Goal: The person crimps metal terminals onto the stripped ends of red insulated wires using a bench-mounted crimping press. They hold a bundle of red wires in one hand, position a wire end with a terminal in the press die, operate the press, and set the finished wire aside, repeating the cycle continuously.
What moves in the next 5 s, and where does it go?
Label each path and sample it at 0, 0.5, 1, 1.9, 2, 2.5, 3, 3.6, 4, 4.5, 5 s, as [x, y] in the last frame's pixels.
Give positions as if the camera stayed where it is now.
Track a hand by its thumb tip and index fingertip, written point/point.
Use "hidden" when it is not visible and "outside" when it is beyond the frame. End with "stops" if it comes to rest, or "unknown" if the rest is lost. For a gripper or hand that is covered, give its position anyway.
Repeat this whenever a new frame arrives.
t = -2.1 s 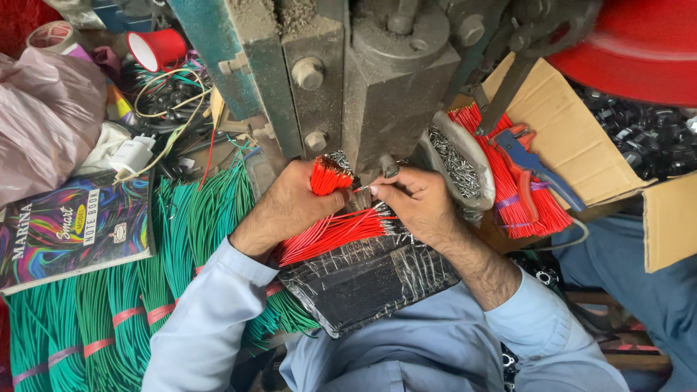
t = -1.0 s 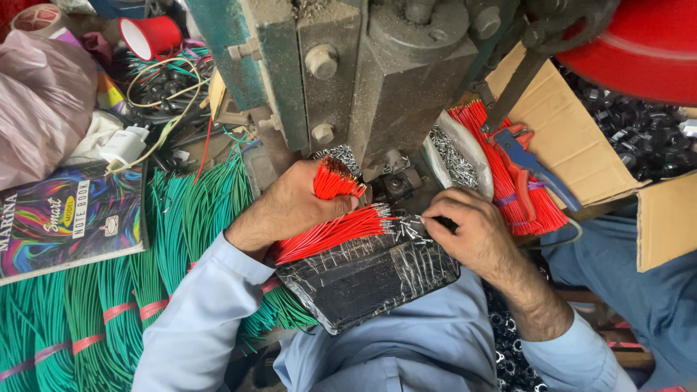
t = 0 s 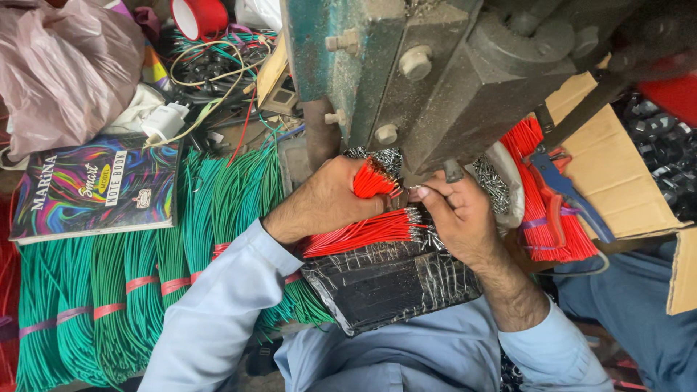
bundle of red wires: [372, 183] [362, 178] [362, 176] [360, 174] [359, 174] [360, 176] [355, 180] [361, 178] [360, 175] [358, 174] [365, 178]
small metal terminal: hidden hidden hidden hidden hidden hidden [435, 214] [402, 189] [395, 187] [393, 186] hidden
left hand: [382, 203]/[385, 192] [377, 199]/[377, 194] [374, 196]/[377, 186] [370, 196]/[377, 187] [368, 196]/[376, 187] [371, 198]/[379, 190] [375, 200]/[376, 191] [375, 197]/[377, 192] [372, 196]/[374, 188] [372, 193]/[375, 187] [380, 198]/[380, 193]
right hand: [422, 191]/[419, 184] [407, 192]/[404, 190] [405, 191]/[405, 189] [405, 191]/[402, 186] [404, 191]/[401, 186] [445, 225]/[440, 213] [442, 222]/[437, 212] [411, 189]/[409, 189] [405, 190]/[403, 185] [405, 191]/[402, 184] [446, 235]/[445, 222]

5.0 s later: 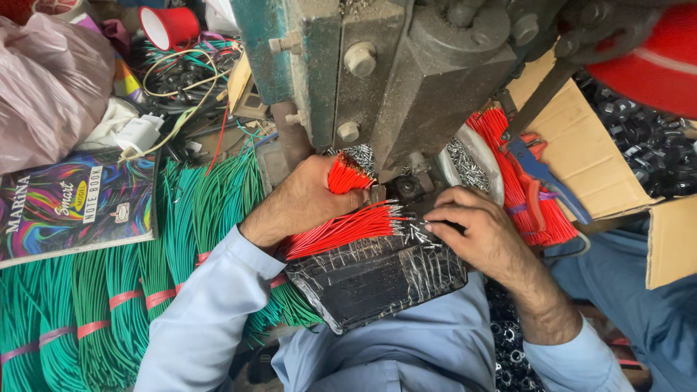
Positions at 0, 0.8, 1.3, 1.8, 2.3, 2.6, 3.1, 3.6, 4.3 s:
small metal terminal: hidden [419, 217] [427, 210] [417, 191] [386, 185] stops
right hand: [431, 229]/[429, 216] [425, 220]/[427, 211] [432, 211]/[434, 206] [430, 192]/[424, 188] [398, 186]/[397, 186] stops

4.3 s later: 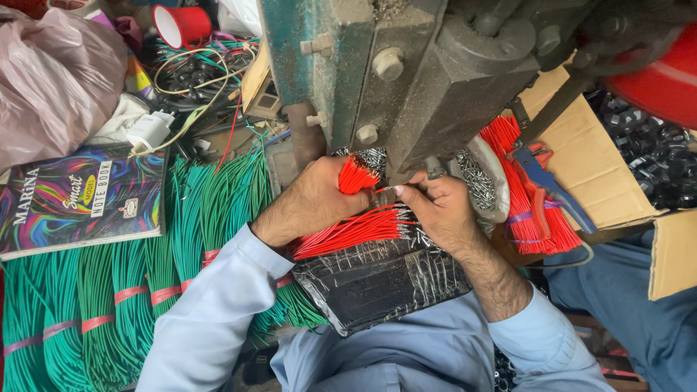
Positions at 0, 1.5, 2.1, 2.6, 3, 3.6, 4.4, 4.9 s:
small metal terminal: hidden hidden [429, 209] [423, 198] [391, 186] [384, 184] [378, 183] hidden
right hand: [401, 190]/[399, 190] [407, 188]/[404, 187] [435, 213]/[434, 204] [433, 204]/[429, 196] [403, 190]/[401, 184] [394, 188]/[392, 184] [389, 185]/[387, 182] [424, 222]/[420, 215]

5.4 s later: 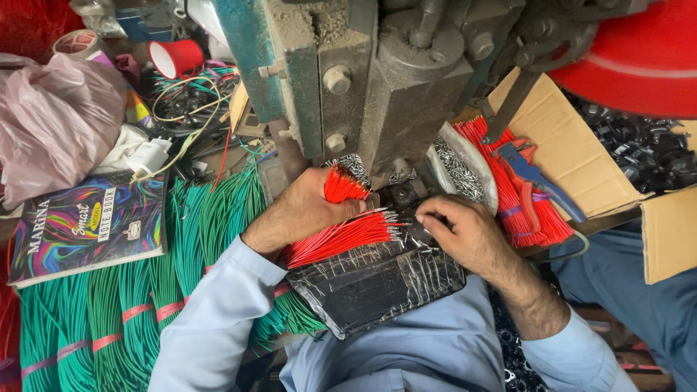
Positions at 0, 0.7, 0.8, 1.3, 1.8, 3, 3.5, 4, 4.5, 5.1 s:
small metal terminal: [416, 216] [387, 189] [384, 192] [382, 192] [386, 194] [379, 193] [378, 193] [377, 193] hidden hidden
small metal terminal: hidden hidden hidden hidden hidden hidden hidden hidden [430, 234] [418, 206]
right hand: [423, 219]/[420, 210] [407, 190]/[404, 183] [400, 194]/[398, 185] [397, 199]/[392, 190] [399, 199]/[391, 192] [388, 193]/[388, 191] [387, 193]/[385, 190] [387, 197]/[384, 191] [440, 240]/[435, 227] [428, 212]/[422, 206]

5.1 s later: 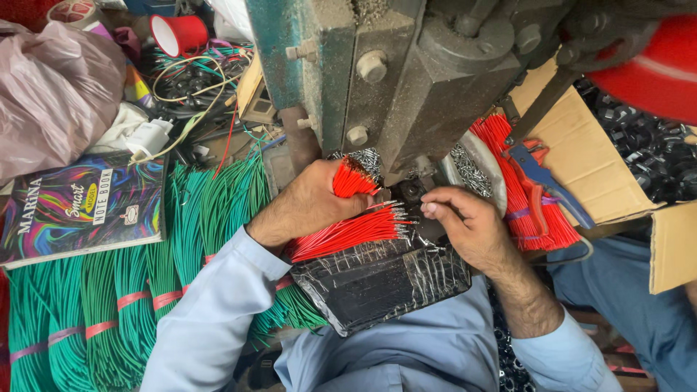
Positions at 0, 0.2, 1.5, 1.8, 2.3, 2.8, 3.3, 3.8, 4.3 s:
small metal terminal: [423, 203] [405, 199] [399, 185] [404, 181] [395, 184] [388, 187] [384, 187] hidden hidden
right hand: [432, 209]/[427, 202] [419, 200]/[417, 194] [411, 189]/[407, 185] [414, 185]/[411, 179] [403, 186]/[400, 185] [398, 188]/[396, 186] [396, 197]/[391, 190] [425, 245]/[422, 226] [416, 240]/[418, 229]

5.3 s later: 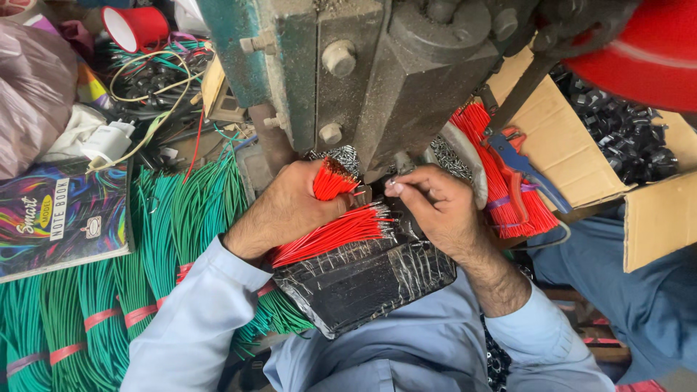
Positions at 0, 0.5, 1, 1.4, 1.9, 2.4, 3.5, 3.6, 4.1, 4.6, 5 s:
small metal terminal: [387, 184] [369, 184] [367, 183] [368, 188] [371, 196] hidden hidden hidden hidden hidden hidden
small metal terminal: hidden hidden hidden hidden hidden [396, 222] [382, 181] [374, 179] stops
right hand: [402, 190]/[397, 184] [379, 186]/[376, 183] [375, 184]/[372, 181] [373, 185]/[372, 183] [389, 206]/[383, 200] [400, 229]/[404, 219] [396, 181]/[390, 176] [391, 183]/[385, 176] [384, 184]/[379, 178] stops

